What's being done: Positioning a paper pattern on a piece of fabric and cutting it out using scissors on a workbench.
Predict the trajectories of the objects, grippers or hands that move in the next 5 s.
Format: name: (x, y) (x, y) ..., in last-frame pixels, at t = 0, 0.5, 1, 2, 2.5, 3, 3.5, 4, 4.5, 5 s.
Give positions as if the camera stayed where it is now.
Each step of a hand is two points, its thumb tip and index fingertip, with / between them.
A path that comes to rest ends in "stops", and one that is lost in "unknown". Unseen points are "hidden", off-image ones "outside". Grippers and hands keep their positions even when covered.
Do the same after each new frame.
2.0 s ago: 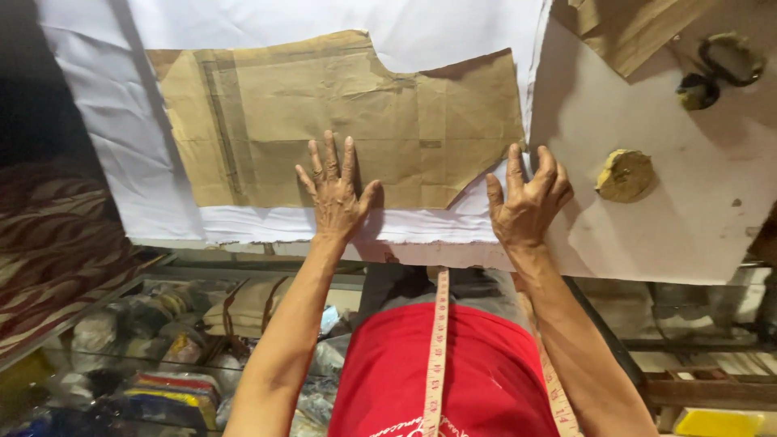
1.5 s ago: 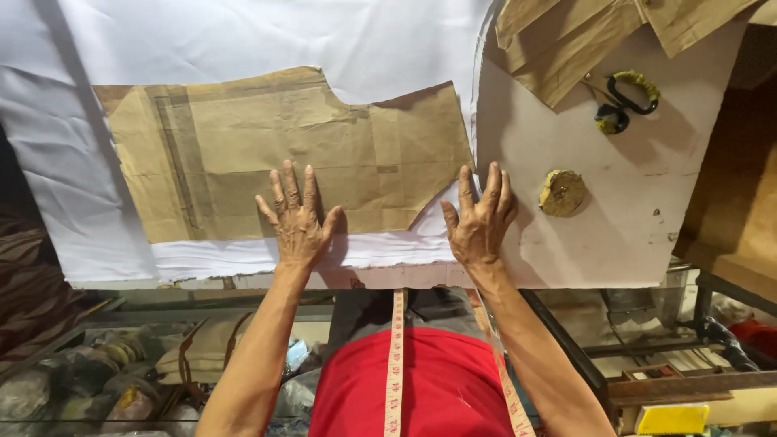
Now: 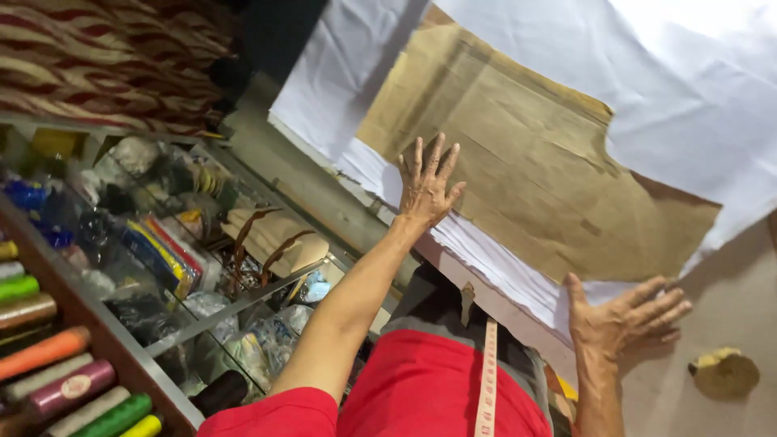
brown paper bodice pattern: (528, 164) (515, 162) (505, 152) (504, 156) (505, 156) (513, 150) (513, 140) (512, 157) (502, 153) (498, 149)
left hand: (464, 184)/(458, 146) (420, 159)/(411, 128) (402, 165)/(392, 128) (401, 159)/(389, 125) (403, 159)/(391, 125) (404, 159)/(394, 124) (401, 159)/(392, 122) (392, 149)/(375, 114) (364, 132)/(361, 108) (364, 124)/(353, 128)
right hand: (571, 276)/(668, 281) (561, 275)/(658, 279) (563, 273)/(651, 274) (570, 271)/(659, 272) (569, 269)/(660, 273) (573, 271)/(665, 273) (565, 272)/(652, 265) (558, 275)/(653, 276) (553, 272)/(647, 275) (549, 268)/(644, 274)

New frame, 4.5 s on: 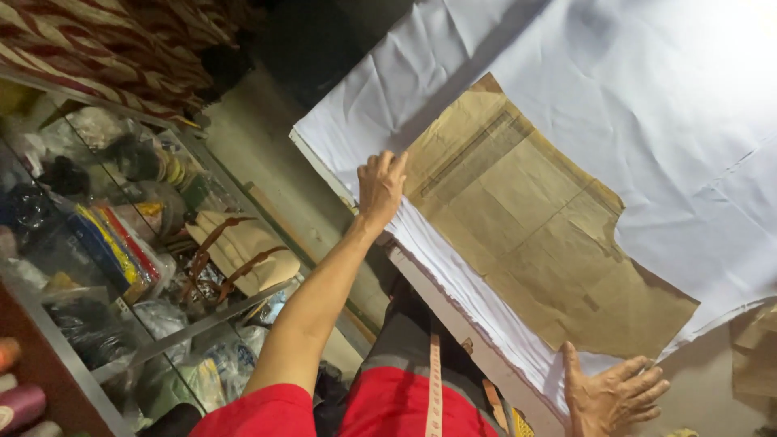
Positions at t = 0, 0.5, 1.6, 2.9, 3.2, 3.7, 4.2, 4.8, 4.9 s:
round tan pattern weight: (687, 433) (687, 433) (687, 433) (687, 433) (687, 433) (668, 400) (628, 316) (637, 324) (637, 324)
stack of folded brown paper patterns: (758, 352) (758, 352) (758, 352) (758, 352) (758, 352) (758, 352) (758, 352) (758, 352) outside
left hand: (401, 176)/(406, 154) (400, 168)/(389, 170) (399, 163)/(386, 167) (570, 325)/(617, 318) (566, 325)/(613, 314) (570, 330)/(611, 315) (564, 312)/(602, 298) (511, 259)/(516, 217) (511, 260)/(514, 218)
right hand: (568, 347)/(649, 362) (566, 343)/(648, 361) (567, 340)/(646, 356) (587, 356)/(669, 370) (663, 398)/(736, 430) (660, 402)/(723, 408) (609, 329)/(668, 308) outside outside

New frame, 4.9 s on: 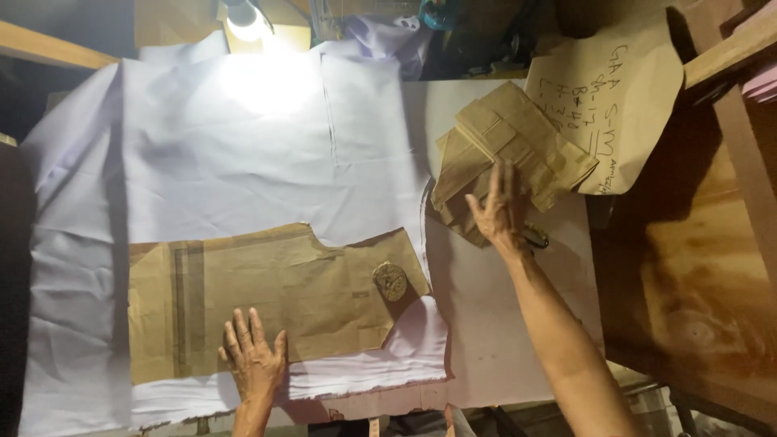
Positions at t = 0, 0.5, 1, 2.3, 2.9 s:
dark hollow pattern weight: hidden hidden (483, 179) (347, 278) (207, 309)
stack of folded brown paper patterns: (510, 155) (502, 140) (468, 116) stops
left hand: (284, 335)/(251, 311) (285, 334)/(252, 310) (285, 343)/(253, 319) (230, 334)/(211, 316) (207, 350)/(189, 330)
right hand: (465, 196)/(500, 159) (562, 169)/(522, 212) (478, 193)/(486, 162) (348, 291)/(346, 257) (204, 322)/(210, 300)

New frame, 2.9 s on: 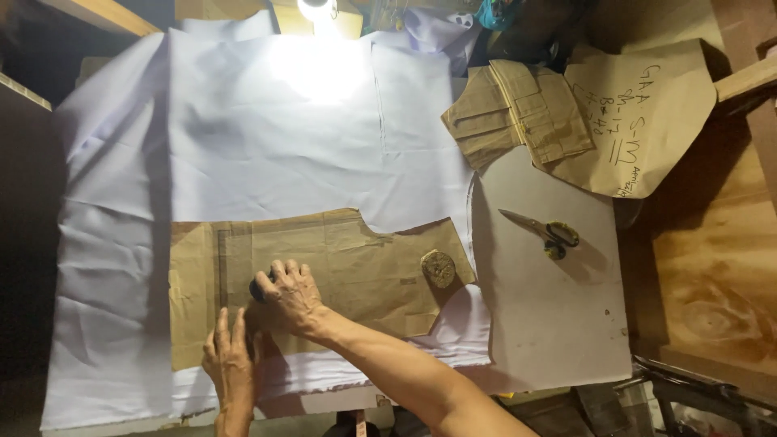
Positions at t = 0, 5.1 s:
stack of folded brown paper patterns: (516, 115) (601, 135)
large brown paper pattern with handwriting: (637, 119) (672, 101)
right hand: (260, 302)/(266, 280) (621, 160)/(646, 146)

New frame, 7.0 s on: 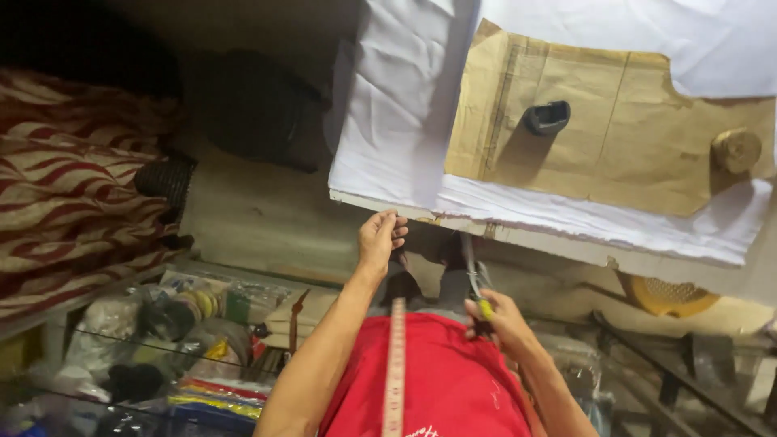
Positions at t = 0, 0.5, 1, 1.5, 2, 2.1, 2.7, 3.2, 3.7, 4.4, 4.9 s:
scissors with black and yellow handles: (476, 285) (438, 279) (438, 264) (442, 262) (447, 262) (447, 261) (439, 250) (438, 257) (438, 272) (434, 251) (436, 243)
white fabric: (419, 109) (419, 109) (419, 109) (445, 94) (447, 99) (447, 101) (447, 99) (446, 97) (446, 92) (453, 90) (453, 88)
left hand: (392, 215)/(397, 211) (380, 209)/(391, 216) (402, 214)/(405, 211) (430, 190)/(431, 217) (433, 201)/(426, 221) (432, 200)/(426, 221) (424, 200)/(424, 215) (423, 199)/(424, 221) (436, 205)/(427, 217) stops
right hand: (465, 303)/(471, 308) (426, 298)/(433, 302) (426, 275)/(426, 277) (428, 273)/(430, 276) (429, 288)/(446, 287) (431, 286)/(448, 284) (430, 273)/(447, 270) (430, 279)/(444, 278) (424, 278)/(428, 285) (416, 255)/(421, 263) (418, 247)/(425, 255)

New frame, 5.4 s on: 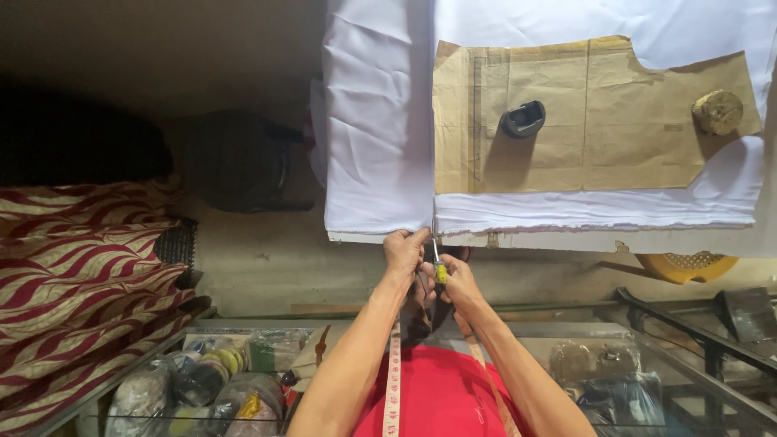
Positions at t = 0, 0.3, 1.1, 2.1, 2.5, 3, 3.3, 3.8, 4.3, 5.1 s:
scissors with black and yellow handles: (437, 259) (439, 254) (441, 234) (440, 217) (438, 216) (437, 208) (438, 196) (437, 190) (436, 182) (436, 173)
white fabric: (413, 121) (412, 119) (412, 110) (413, 114) (413, 113) (411, 109) (412, 108) (411, 107) stops
right hand: (421, 264)/(427, 272) (422, 261)/(428, 269) (424, 244)/(431, 255) (425, 225)/(432, 238) (422, 222)/(431, 234) (422, 213)/(432, 226) (424, 202)/(431, 217) (424, 195)/(430, 209) (422, 190)/(430, 204) (418, 177)/(427, 190)

